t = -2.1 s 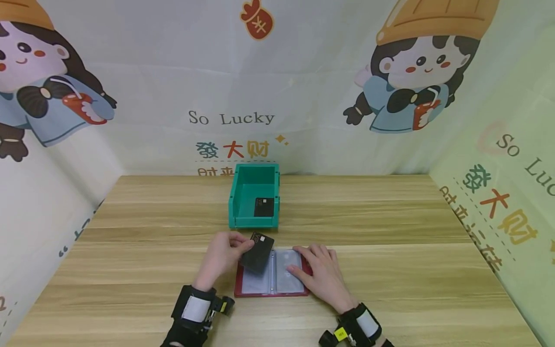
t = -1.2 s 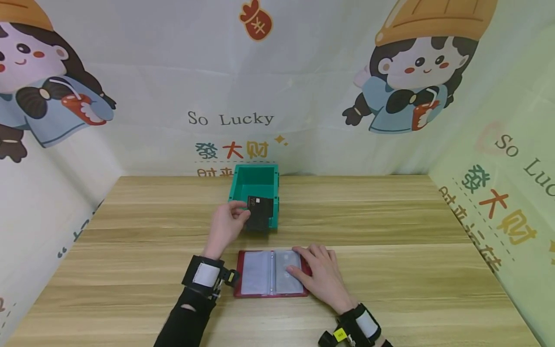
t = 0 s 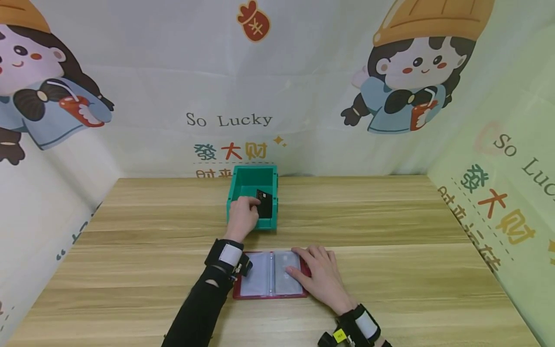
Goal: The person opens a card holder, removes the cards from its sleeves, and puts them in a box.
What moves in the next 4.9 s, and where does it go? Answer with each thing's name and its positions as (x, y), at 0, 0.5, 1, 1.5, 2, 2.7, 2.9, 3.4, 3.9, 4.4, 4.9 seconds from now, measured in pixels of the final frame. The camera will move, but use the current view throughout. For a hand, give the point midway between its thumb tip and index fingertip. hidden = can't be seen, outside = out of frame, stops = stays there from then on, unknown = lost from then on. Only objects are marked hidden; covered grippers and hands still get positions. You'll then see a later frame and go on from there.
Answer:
left hand: (253, 202) (254, 205) (258, 213) (259, 211) (266, 228) (267, 256) (268, 257) (270, 254) (265, 253) (252, 255) (254, 254)
right hand: (283, 254) (283, 254) (283, 254) (283, 254) (283, 254) (285, 254) (286, 254) (283, 261) (273, 266) (281, 259) (283, 255)

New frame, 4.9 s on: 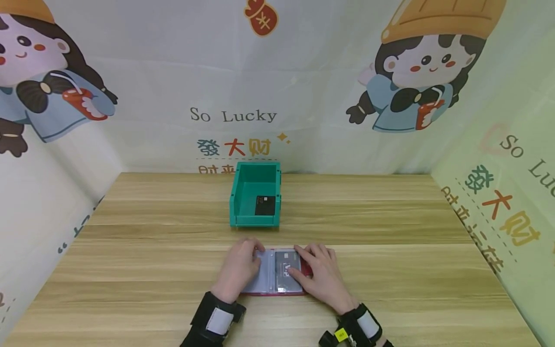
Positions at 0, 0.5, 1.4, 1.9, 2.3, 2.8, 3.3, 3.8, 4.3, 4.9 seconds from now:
black VIP card: (288, 271) (288, 271) (287, 271) (288, 271) (285, 271) (281, 270) (277, 270) (268, 268) (266, 268) (253, 237)
left hand: (256, 250) (267, 254) (269, 253) (269, 254) (267, 253) (267, 254) (264, 255) (259, 251) (257, 249) (244, 222)

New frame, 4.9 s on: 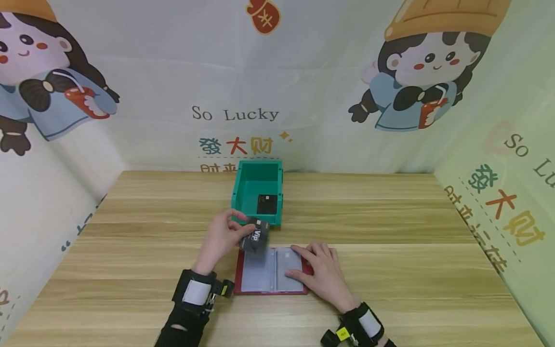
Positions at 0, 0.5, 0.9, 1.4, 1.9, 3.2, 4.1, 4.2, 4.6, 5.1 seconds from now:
black VIP card: (255, 236) (260, 205) (262, 195) (268, 197) (269, 200) stops
left hand: (246, 221) (249, 199) (250, 190) (257, 191) (258, 195) (269, 242) (268, 259) (268, 258) (268, 255) (270, 244)

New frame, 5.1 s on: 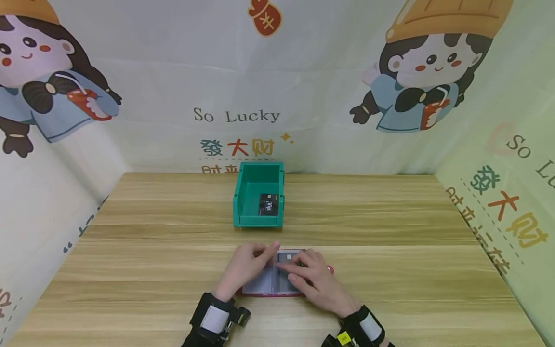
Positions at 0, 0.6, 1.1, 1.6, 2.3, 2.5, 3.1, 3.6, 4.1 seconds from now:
left hand: (272, 245) (256, 250) (258, 248) (267, 256) (271, 257) (272, 258) (274, 259) (272, 260) (269, 262)
right hand: (277, 264) (284, 256) (287, 253) (284, 254) (281, 256) (281, 257) (281, 257) stops

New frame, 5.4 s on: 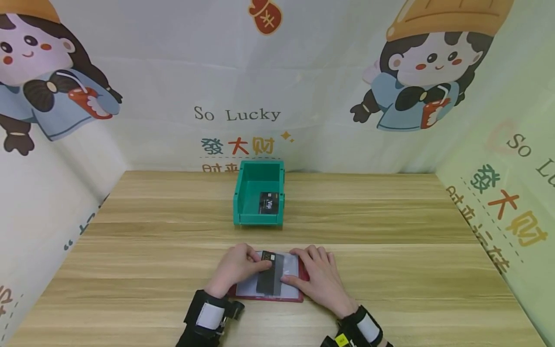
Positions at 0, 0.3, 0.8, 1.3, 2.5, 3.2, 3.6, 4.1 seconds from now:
red card holder with clear sleeves: (270, 276) (271, 276) (273, 274) (279, 272) stops
black chip card: (270, 273) (260, 266) (259, 220) (265, 197) (269, 203) stops
left hand: (260, 259) (252, 249) (246, 206) (253, 191) (264, 204) (272, 252) stops
right hand: (280, 259) (281, 259) (284, 255) (288, 253) stops

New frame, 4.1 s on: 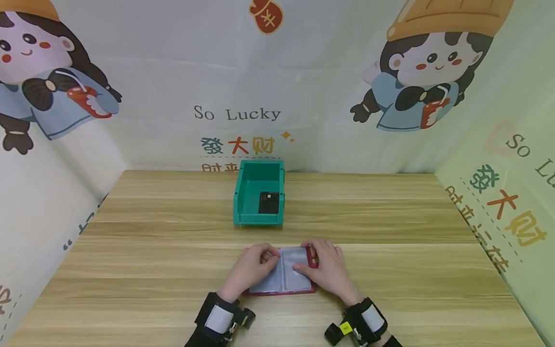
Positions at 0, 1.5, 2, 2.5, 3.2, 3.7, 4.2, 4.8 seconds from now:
red card holder with clear sleeves: (283, 271) (279, 271) (274, 268) stops
left hand: (272, 253) (263, 252) (252, 242) (257, 247) (271, 249) stops
right hand: (290, 250) (274, 268) (289, 252) stops

